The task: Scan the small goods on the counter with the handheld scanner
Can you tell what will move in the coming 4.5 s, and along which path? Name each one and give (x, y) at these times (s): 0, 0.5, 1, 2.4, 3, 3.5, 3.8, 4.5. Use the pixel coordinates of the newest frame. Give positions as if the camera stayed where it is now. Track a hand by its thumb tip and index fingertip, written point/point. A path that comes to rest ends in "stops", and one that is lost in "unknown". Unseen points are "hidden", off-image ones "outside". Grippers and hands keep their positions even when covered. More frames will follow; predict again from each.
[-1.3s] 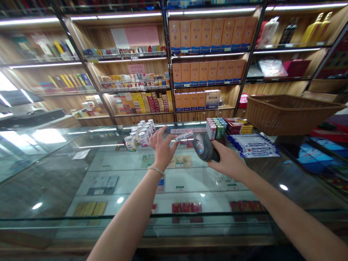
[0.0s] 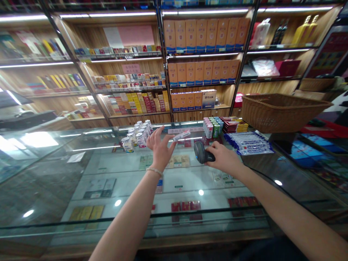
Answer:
small pink and white candy tin: (182, 135) (182, 135) (183, 134) (177, 136) (166, 138) (159, 141) (158, 142) (157, 134)
left hand: (176, 141)/(173, 138) (176, 141)/(173, 138) (175, 141)/(174, 138) (177, 143)/(175, 137) (167, 143)/(164, 140) (157, 150)/(157, 144) (156, 149)/(155, 141) (165, 154)/(160, 145)
right hand: (206, 162)/(206, 154) (203, 165)/(206, 152) (201, 139)/(202, 141) (177, 135)/(180, 132) (166, 135)/(170, 133) (157, 138)/(161, 137) (156, 139)/(160, 138) (155, 131)/(157, 130)

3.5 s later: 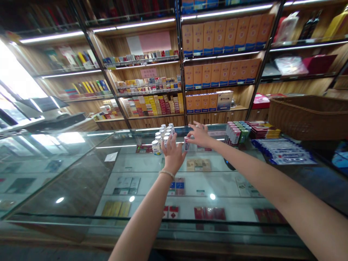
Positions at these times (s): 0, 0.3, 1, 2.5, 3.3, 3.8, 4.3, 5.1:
small pink and white candy tin: (186, 144) (185, 144) (181, 135) (178, 127) stops
left hand: (184, 152)/(184, 146) (184, 151)/(182, 143) (191, 156)/(186, 147) (191, 156)/(187, 147) (194, 153)/(192, 142) (197, 152)/(197, 144) (200, 149)/(200, 142) (233, 130)/(237, 124)
right hand: (185, 140)/(187, 139) (183, 141)/(185, 140) (179, 132)/(181, 132) (179, 127)/(177, 118) (204, 133)/(200, 122) (230, 138)/(227, 127) (244, 137)/(241, 129) (244, 136)/(244, 126)

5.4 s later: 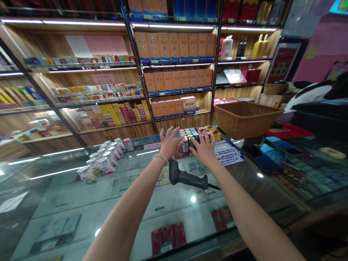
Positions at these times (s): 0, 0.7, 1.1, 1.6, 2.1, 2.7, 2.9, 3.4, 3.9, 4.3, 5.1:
small pink and white candy tin: (185, 145) (185, 145) (183, 145) (180, 149) (181, 150) (174, 152) (170, 155) (167, 154) (170, 160) (170, 158) (161, 157)
left hand: (182, 143)/(184, 139) (184, 144)/(183, 143) (181, 143)/(180, 141) (178, 145)/(177, 142) (177, 148)/(178, 142) (170, 171)/(161, 159) (171, 170)/(161, 164) (160, 166)/(158, 163) (161, 167)/(160, 166) (162, 171)/(158, 158) (152, 165)/(150, 162)
right hand: (191, 148)/(190, 138) (191, 148)/(191, 138) (189, 150)/(190, 143) (182, 152)/(183, 148) (181, 153)/(182, 152) (174, 152)/(175, 155) (170, 157)/(172, 158) (180, 150)/(177, 150) (175, 162)/(174, 157) (175, 161)/(176, 157) (172, 183)/(179, 152)

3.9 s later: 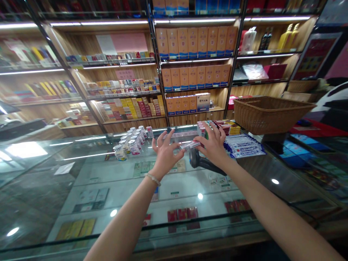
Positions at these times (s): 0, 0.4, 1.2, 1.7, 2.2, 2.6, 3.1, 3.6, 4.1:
black handheld barcode scanner: (203, 162) (203, 162) (203, 162) (203, 162) (198, 150) (189, 156) (186, 160) (188, 157) (190, 157)
small pink and white candy tin: (190, 145) (189, 143) (181, 142) (178, 142) (172, 140) stops
left hand: (182, 149)/(181, 149) (183, 152)/(180, 140) (175, 146)/(173, 144) (172, 146)/(170, 144) (166, 145)/(164, 143) stops
right hand: (196, 145)/(195, 141) (196, 144)/(197, 141) (192, 164)/(199, 138) (194, 172)/(198, 151) (197, 159)/(197, 150) (186, 169)/(183, 160) (183, 174)/(180, 165) (183, 170)/(181, 155) (191, 166)/(190, 154)

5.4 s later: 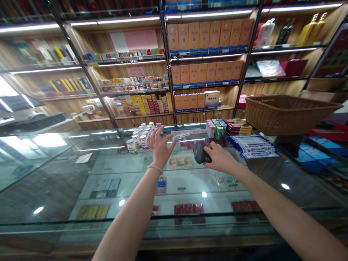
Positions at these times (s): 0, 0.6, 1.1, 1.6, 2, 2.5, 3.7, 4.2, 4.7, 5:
small pink and white candy tin: (181, 136) (182, 136) (176, 137) (177, 133) (171, 136) (162, 135) (158, 132) stops
left hand: (176, 140)/(174, 137) (177, 140)/(174, 138) (176, 140)/(174, 137) (177, 142)/(171, 133) (175, 141)/(170, 139) (167, 139)/(162, 139) (171, 149)/(164, 141) stops
right hand: (205, 163)/(205, 154) (199, 141)/(202, 139) (184, 127)/(185, 137) (180, 129)/(182, 130) (172, 134)/(174, 132) (163, 132)/(167, 130) (157, 132)/(159, 131) (161, 135)/(158, 128) stops

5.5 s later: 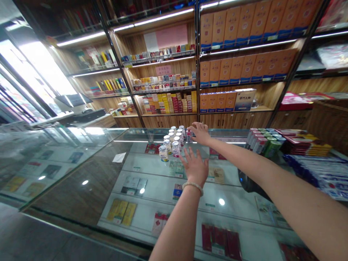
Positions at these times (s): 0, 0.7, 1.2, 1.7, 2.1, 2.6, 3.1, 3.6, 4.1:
left hand: (206, 159)/(197, 150) (206, 159)/(197, 150) (206, 159)/(197, 150) (205, 158)/(197, 148) (206, 156)/(199, 145) (214, 153)/(207, 141) (222, 154)/(218, 142) stops
right hand: (192, 137)/(188, 131) (192, 136)/(188, 130) (192, 136)/(189, 127) (205, 138)/(202, 127) (217, 140)/(214, 129) (240, 150)/(236, 139) (266, 144)/(265, 135) (263, 144)/(264, 130) (267, 143)/(262, 136)

